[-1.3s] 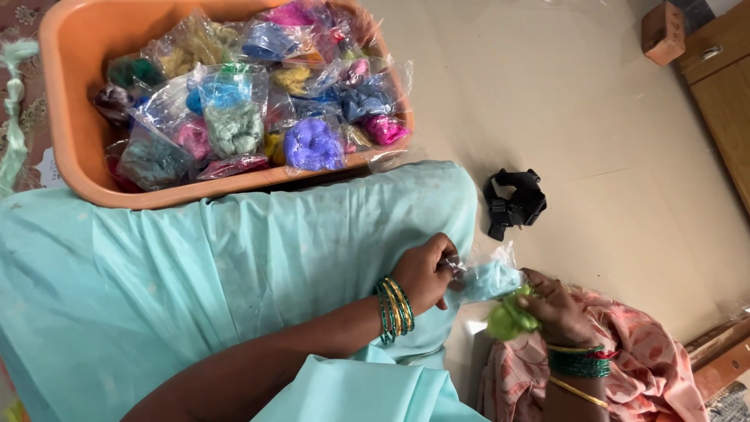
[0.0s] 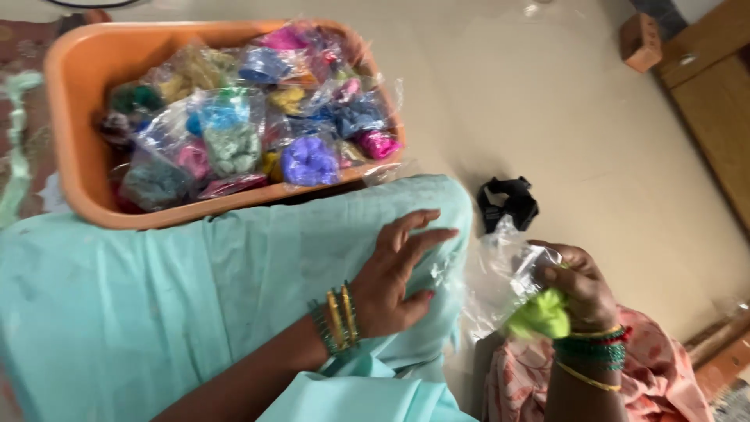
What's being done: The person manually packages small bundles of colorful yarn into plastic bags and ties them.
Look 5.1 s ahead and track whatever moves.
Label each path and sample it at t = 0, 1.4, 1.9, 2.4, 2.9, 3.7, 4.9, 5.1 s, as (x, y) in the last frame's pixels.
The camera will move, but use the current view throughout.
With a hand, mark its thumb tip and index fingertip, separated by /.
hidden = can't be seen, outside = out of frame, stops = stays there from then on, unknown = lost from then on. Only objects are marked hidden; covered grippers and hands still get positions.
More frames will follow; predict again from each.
green yarn bundle: (540, 315) (295, 294) (270, 311) (286, 317) (272, 296) (280, 303) (256, 327) (274, 356)
small clear plastic bag: (502, 275) (278, 263) (264, 275) (273, 279) (266, 294) (293, 298) (263, 321) (278, 347)
left hand: (418, 287)/(447, 236) (289, 287)/(285, 266) (280, 272)/(269, 260) (284, 271)/(284, 258) (274, 268)/(268, 266) (299, 312)/(280, 256) (316, 322)/(307, 283) (314, 313)/(308, 297)
right hand: (548, 273)/(527, 261) (330, 259)/(327, 239) (333, 320)/(295, 267) (319, 317)/(307, 271) (318, 299)/(297, 263) (344, 289)/(330, 276) (354, 313)/(328, 297) (353, 335)/(325, 325)

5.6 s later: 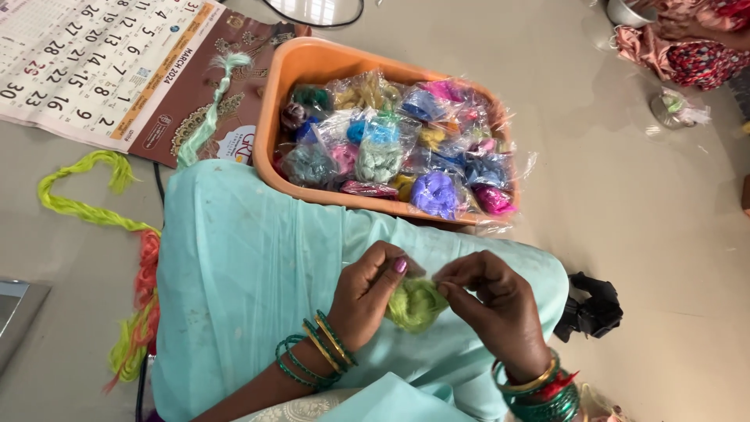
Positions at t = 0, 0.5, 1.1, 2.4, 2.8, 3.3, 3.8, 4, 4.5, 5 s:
green yarn bundle: (415, 304) (407, 312) (422, 321) (301, 104) stops
small clear plastic bag: (416, 297) (409, 304) (422, 312) (299, 103) stops
neon yellow yarn skein: (74, 207) (74, 207) (74, 207) (74, 207) (74, 207) (128, 202) (87, 192) (112, 220) (511, 191) (421, 226)
left hand: (407, 266)/(410, 267) (407, 272)/(406, 275) (405, 292)/(396, 286) (97, 254)/(89, 248) (132, 251)/(125, 248) (133, 196)/(101, 160) (62, 158)/(48, 155) (97, 121)/(63, 86) (418, 42)/outside (333, 173)/(349, 169)
right hand: (447, 290)/(457, 279) (439, 282)/(441, 279) (459, 303)/(447, 298) (479, 274)/(488, 255) (481, 273)/(488, 259) (490, 277)/(494, 259) (481, 289)/(488, 259) (449, 287)/(446, 260) (456, 294)/(439, 288) (618, 306)/(602, 308)

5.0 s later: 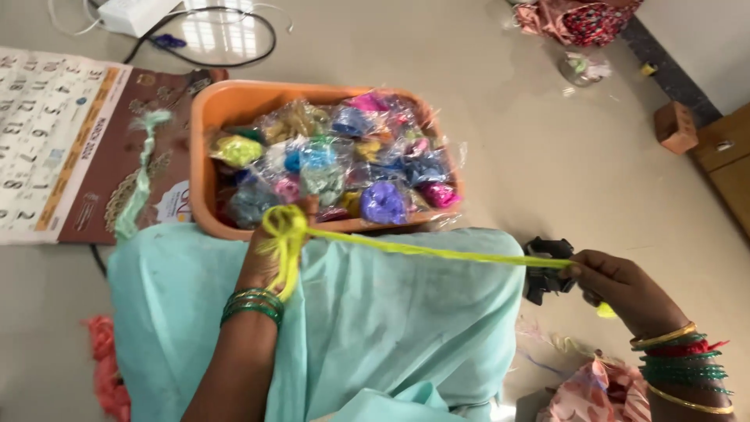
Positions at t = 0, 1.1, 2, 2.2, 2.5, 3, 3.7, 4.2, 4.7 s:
neon yellow yarn skein: (375, 244) (282, 265) (335, 256) (381, 265) (319, 240) (338, 262) (324, 239) (365, 252) (359, 254)
left hand: (287, 207)/(302, 200) (246, 208)/(270, 224) (250, 201)/(279, 213) (242, 202)/(273, 211) (230, 203)/(258, 211) (235, 203)/(266, 212) (220, 199)/(250, 208) (241, 196)/(269, 208) (309, 253)/(317, 210)
right hand: (577, 269)/(565, 274) (323, 265)/(311, 216) (458, 248)/(453, 220) (331, 240)/(311, 223) (480, 236)/(463, 215) (529, 254)/(520, 231) (488, 238)/(481, 235) (516, 253)/(506, 239) (427, 267)/(423, 260)

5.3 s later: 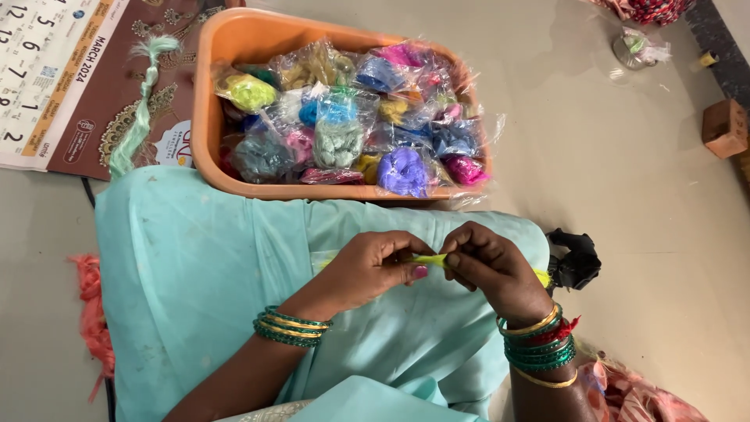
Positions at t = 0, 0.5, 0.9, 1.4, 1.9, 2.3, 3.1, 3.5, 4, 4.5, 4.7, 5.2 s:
neon yellow yarn skein: (431, 259) (436, 262) (437, 252) (428, 257) (438, 256) (433, 254) (444, 265) (447, 262) (445, 268) (445, 271) (441, 269) (437, 270)
left hand: (423, 274)/(431, 260) (426, 271)/(429, 269) (418, 257)/(418, 254) (422, 267)/(426, 257) (417, 262)/(420, 257) (421, 268)/(426, 256) (421, 270)/(427, 266) (424, 271)/(427, 268) (418, 283)/(419, 274) (423, 287)/(423, 282) (421, 288)/(419, 283) (422, 282)/(416, 282)
right hand: (452, 259)/(446, 254) (450, 254)/(444, 246) (460, 259)/(460, 243) (439, 264)/(441, 254) (482, 255)/(486, 244) (438, 267)/(442, 261) (484, 270)/(484, 251) (441, 291)/(443, 278) (435, 285)/(432, 280) stops

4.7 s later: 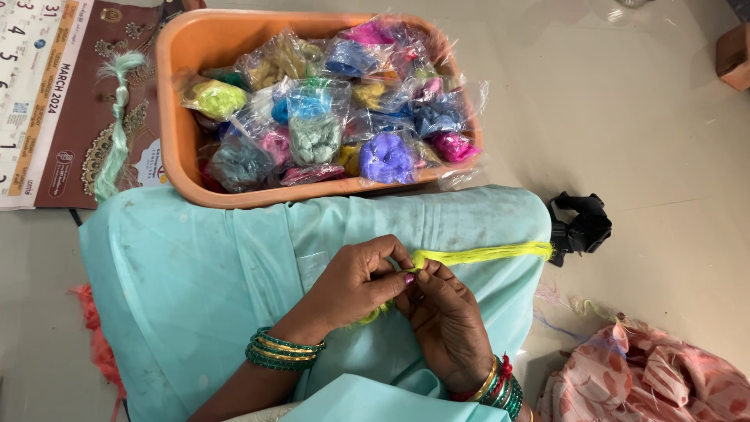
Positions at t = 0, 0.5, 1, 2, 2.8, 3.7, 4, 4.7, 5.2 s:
neon yellow yarn skein: (429, 257) (424, 258) (424, 260) (423, 268) (432, 262) (450, 248) (428, 262) (430, 241) (431, 223)
left hand: (408, 279)/(406, 274) (409, 273)/(403, 273) (406, 271)/(404, 272) (405, 271)/(398, 267) (395, 250)/(390, 254) (414, 252)/(406, 256) (409, 255)/(399, 252) (394, 225)/(383, 230) (398, 220)/(392, 219)
right hand: (428, 275)/(422, 265) (429, 273)/(418, 269) (431, 274)/(419, 267) (420, 278)/(416, 257) (451, 284)/(467, 189) (483, 257)/(478, 194) (466, 272)/(441, 250) (532, 232)/(539, 216) (474, 236)/(452, 215)

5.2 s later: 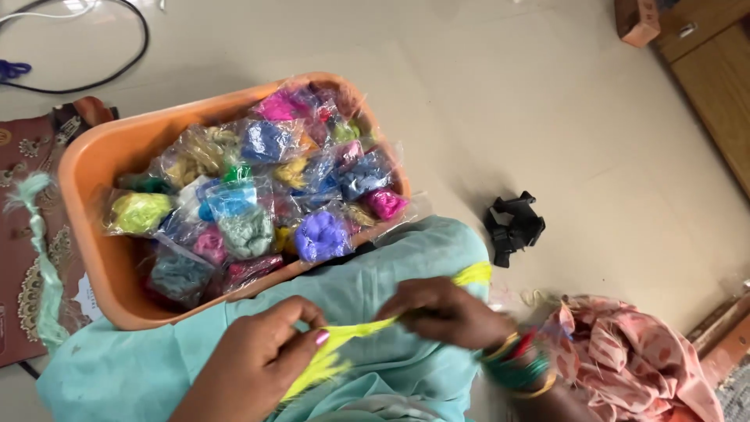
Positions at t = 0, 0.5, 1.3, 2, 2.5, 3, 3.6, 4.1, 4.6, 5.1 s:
neon yellow yarn skein: (361, 329) (358, 297) (356, 319) (384, 318) (357, 331) (352, 339) (360, 327) (400, 341) (402, 325) (379, 317)
left hand: (325, 342)/(321, 335) (305, 332)/(301, 337) (290, 346)/(288, 351) (303, 338)/(303, 342) (321, 346)/(320, 348) (325, 347)/(323, 350) (357, 376)/(357, 274) (376, 371)/(386, 350) (378, 363)/(383, 362) (377, 345)/(379, 349)
right hand: (408, 327)/(381, 313) (498, 270)/(484, 234) (531, 265)/(519, 235) (540, 282)/(522, 255) (340, 347)/(319, 301) (383, 328)/(369, 326) (383, 342)/(383, 344) (417, 319)/(413, 324) (418, 294)/(414, 300) (405, 340)/(397, 326)

